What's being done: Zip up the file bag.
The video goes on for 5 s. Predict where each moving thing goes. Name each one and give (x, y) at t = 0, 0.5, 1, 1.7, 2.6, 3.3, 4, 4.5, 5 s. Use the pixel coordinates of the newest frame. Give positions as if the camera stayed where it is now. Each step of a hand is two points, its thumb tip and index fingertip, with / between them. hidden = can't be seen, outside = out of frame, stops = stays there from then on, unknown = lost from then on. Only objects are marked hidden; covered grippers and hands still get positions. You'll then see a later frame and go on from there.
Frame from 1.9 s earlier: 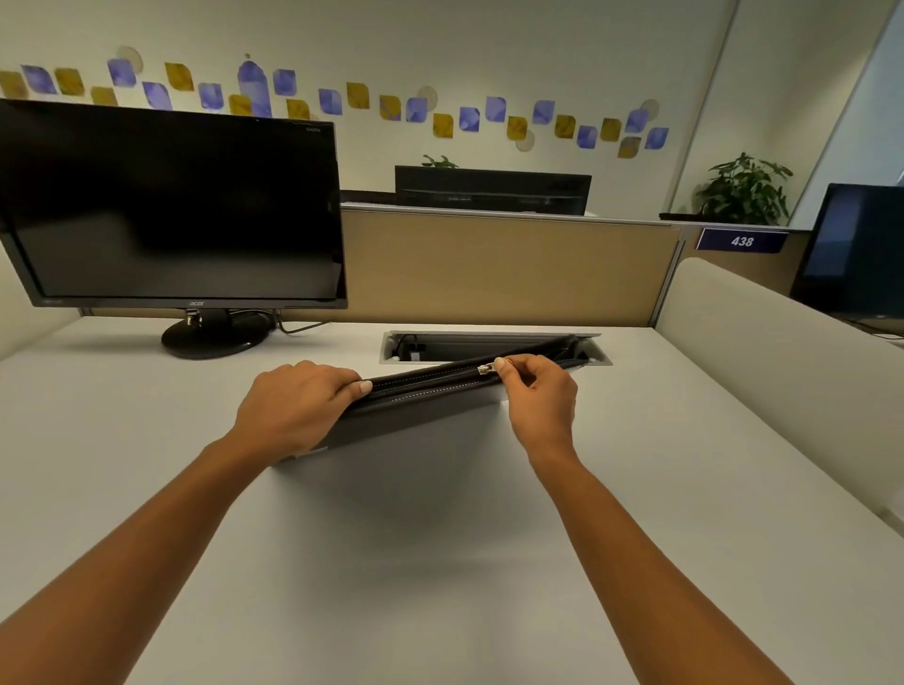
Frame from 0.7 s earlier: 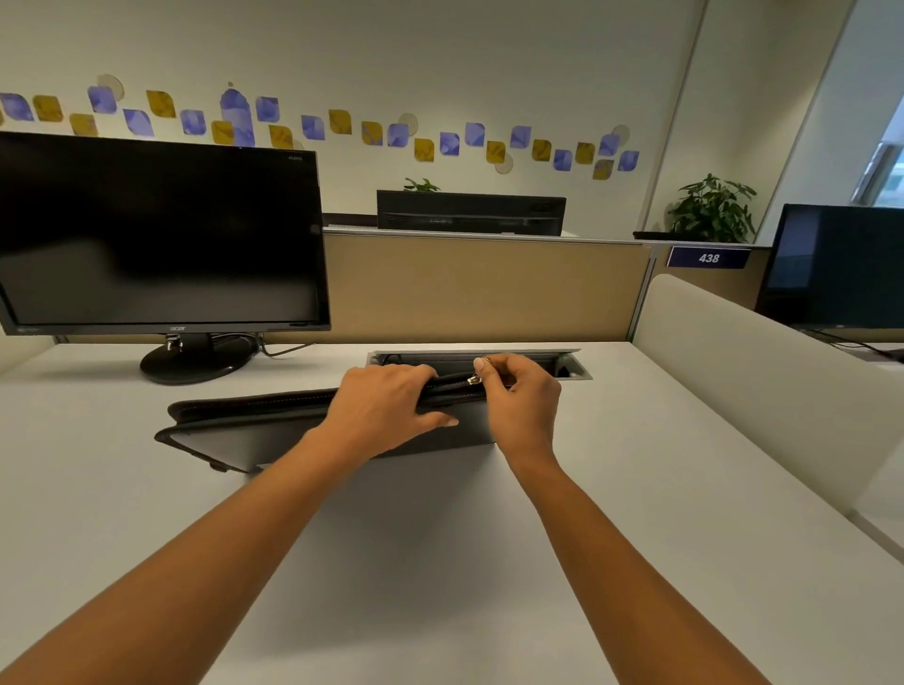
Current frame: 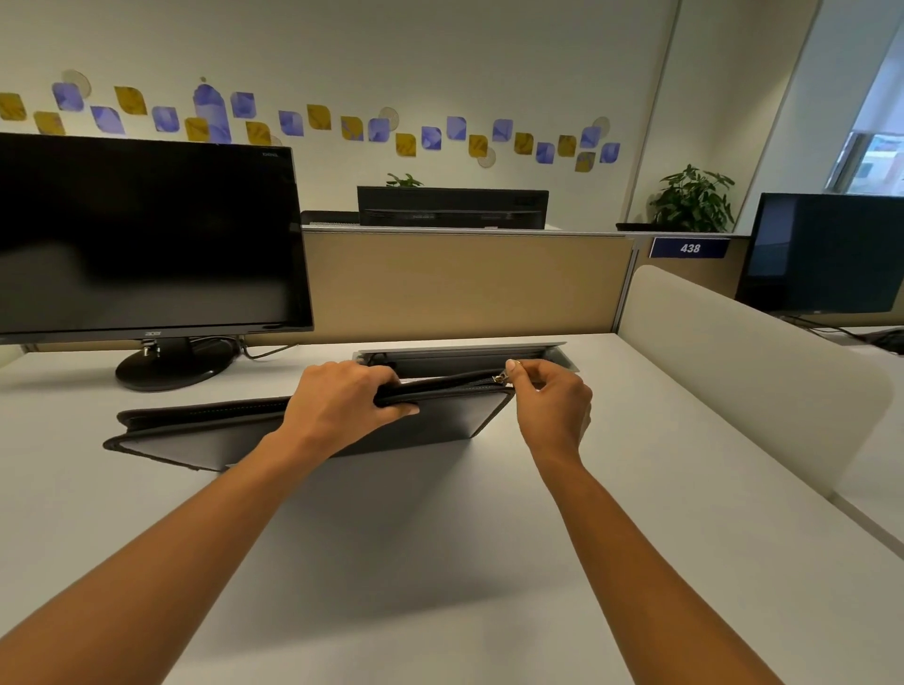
navy zippered file bag: (318, 422) (309, 410) (313, 384) (296, 390) (291, 394) (279, 399) (286, 400) (288, 405) (298, 412)
left hand: (421, 398)/(401, 377) (401, 392)/(378, 375) (371, 318)/(378, 318) (304, 325)/(311, 363) (279, 334)/(309, 343) (267, 348)/(300, 346) (281, 354)/(310, 357) (289, 354)/(314, 361) (317, 364)/(329, 364)
right hand: (515, 354)/(515, 362) (503, 347)/(498, 352) (388, 293)/(384, 289) (382, 304)/(379, 304) (380, 307)/(381, 306) (342, 324)/(342, 323) (376, 322)/(377, 319) (380, 330)/(385, 325) (374, 352)/(376, 346)

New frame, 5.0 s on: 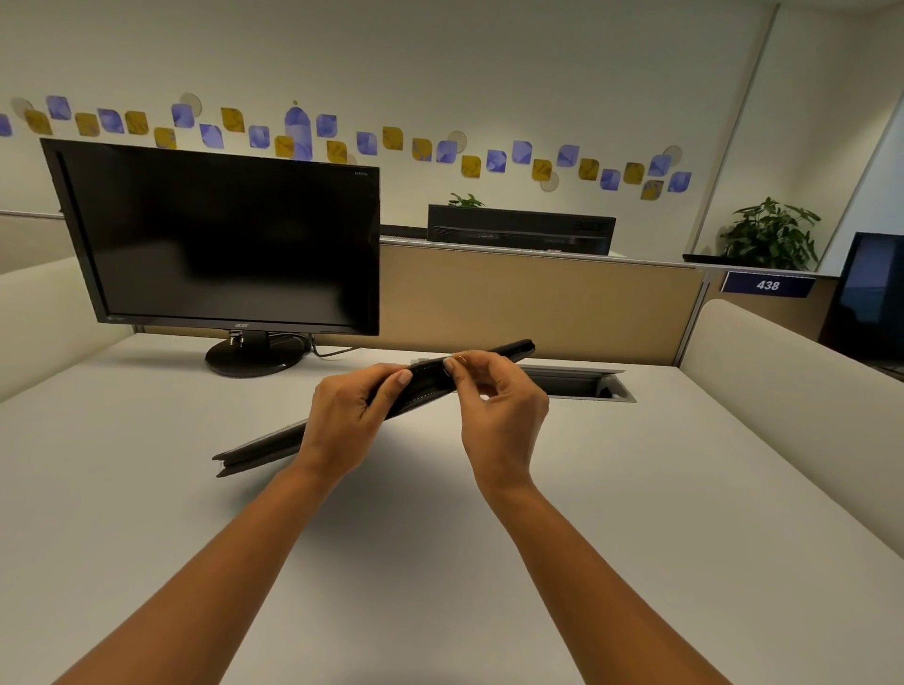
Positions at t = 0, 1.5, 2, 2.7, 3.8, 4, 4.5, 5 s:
navy zippered file bag: (381, 405) (393, 415) (397, 391) (403, 393) (411, 387) (420, 376) (438, 386) (458, 405)
left hand: (406, 363)/(408, 366) (400, 389)/(407, 371) (390, 346)/(405, 329) (408, 395)/(392, 366) (420, 382)/(408, 358) (452, 340)/(436, 325) (520, 331)/(515, 322) (421, 318)/(422, 317)
right hand: (453, 358)/(455, 353) (481, 376)/(485, 375) (455, 360)/(460, 357) (473, 362)/(477, 359) (494, 399)/(516, 380) (402, 435)/(445, 385) unknown

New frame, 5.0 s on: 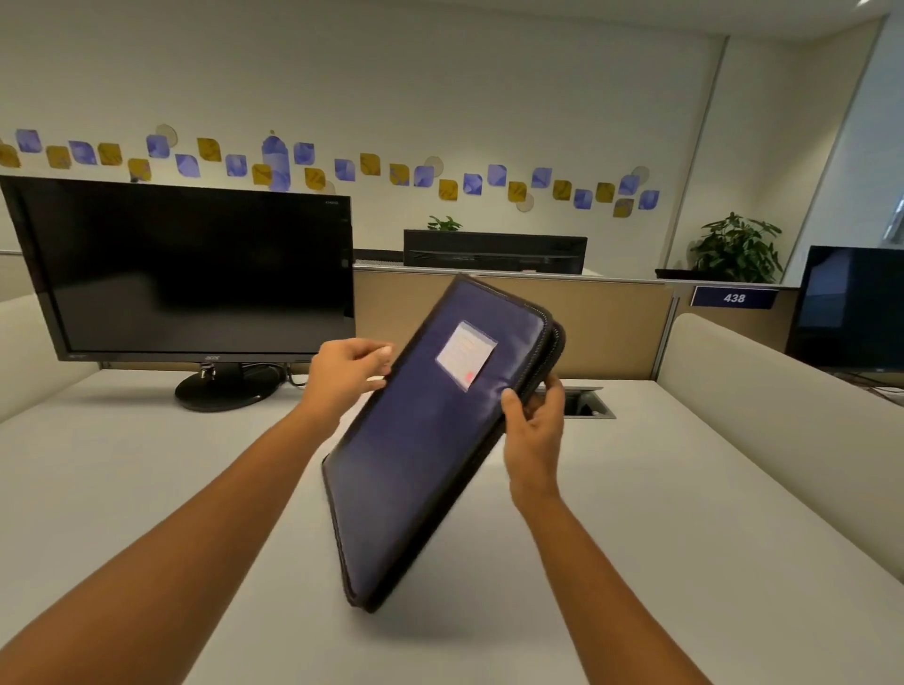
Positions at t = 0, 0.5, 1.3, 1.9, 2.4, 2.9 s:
navy zippered file bag: (431, 435) (418, 446) (418, 476) (429, 511) stops
left hand: (390, 348)/(392, 346) (326, 426)/(329, 432) (337, 452)/(333, 449) (365, 506)/(357, 479) (411, 537)/(389, 498) (415, 535)/(391, 495)
right hand: (505, 389)/(527, 363) (535, 351)/(535, 333) (504, 488)/(511, 475) (507, 513)/(524, 509) (446, 539)/(464, 504) (446, 536)/(464, 501)

